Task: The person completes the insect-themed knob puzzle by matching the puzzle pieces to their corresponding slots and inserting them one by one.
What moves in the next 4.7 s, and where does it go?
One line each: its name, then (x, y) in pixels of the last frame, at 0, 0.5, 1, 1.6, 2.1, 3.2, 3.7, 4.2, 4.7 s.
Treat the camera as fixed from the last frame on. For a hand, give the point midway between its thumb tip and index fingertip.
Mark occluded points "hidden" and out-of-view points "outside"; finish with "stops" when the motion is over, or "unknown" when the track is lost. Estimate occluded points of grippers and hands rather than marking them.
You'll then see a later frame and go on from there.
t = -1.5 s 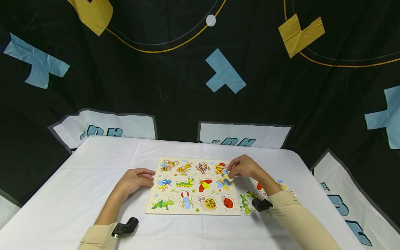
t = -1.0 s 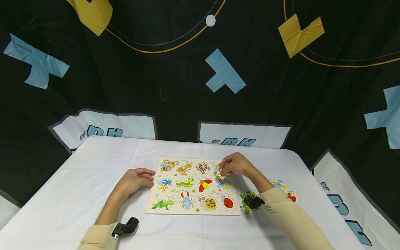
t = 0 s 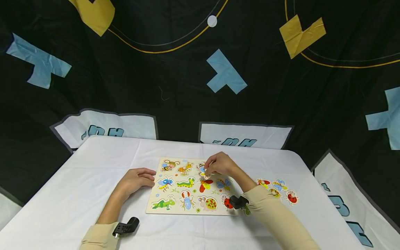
blue fly puzzle piece: (204, 172) (198, 173) (189, 173) (180, 176) (174, 179) (164, 183) stops
right hand: (201, 171) (195, 171) (187, 171) (177, 174) (172, 177) (163, 181) (160, 182) stops

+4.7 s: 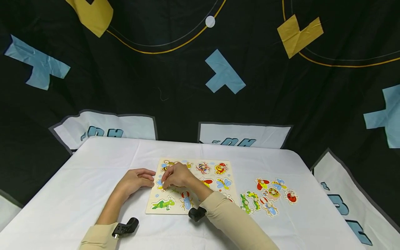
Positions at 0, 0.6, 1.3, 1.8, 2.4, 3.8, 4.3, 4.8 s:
right hand: (159, 184) (159, 184) (167, 180) (177, 175) (190, 174) (229, 181) (238, 185) (245, 192)

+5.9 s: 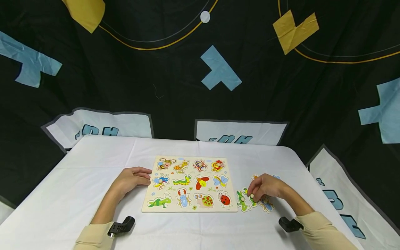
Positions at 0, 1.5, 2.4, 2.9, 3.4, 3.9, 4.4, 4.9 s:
green caterpillar puzzle piece: (252, 198) (244, 191) (231, 187) (222, 184) (215, 182) (205, 180) (198, 180) (191, 180)
right hand: (246, 197) (240, 189) (228, 184) (221, 182) (213, 179) (204, 178) (197, 177) (191, 178)

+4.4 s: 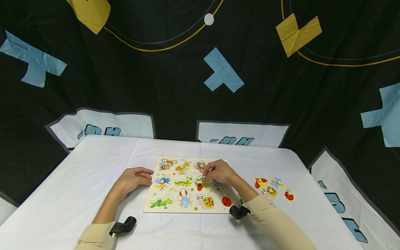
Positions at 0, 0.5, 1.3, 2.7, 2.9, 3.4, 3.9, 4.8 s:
green caterpillar puzzle piece: (200, 181) (192, 181) (183, 182) (181, 183) (181, 183) (180, 183) (180, 183) (183, 182)
right hand: (199, 178) (192, 178) (183, 179) (177, 181) (177, 181) (178, 181) (178, 181) (189, 179)

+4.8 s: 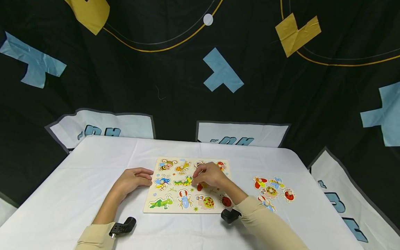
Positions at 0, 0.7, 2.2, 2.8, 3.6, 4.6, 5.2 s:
right hand: (188, 179) (204, 175) (235, 171) (246, 172) (253, 176) (253, 181) (253, 180)

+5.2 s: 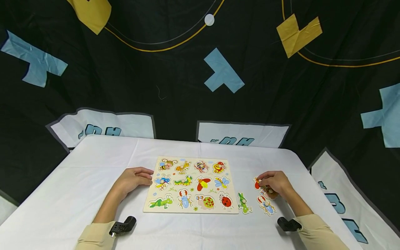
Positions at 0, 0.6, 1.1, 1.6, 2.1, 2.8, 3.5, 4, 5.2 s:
red and yellow firefly puzzle piece: (260, 183) (259, 183) (256, 182) (252, 181) (247, 180) (236, 180) (223, 179) (215, 179) (204, 183)
right hand: (253, 181) (253, 179) (250, 178) (246, 177) (241, 176) (229, 175) (218, 175) (210, 175) (199, 179)

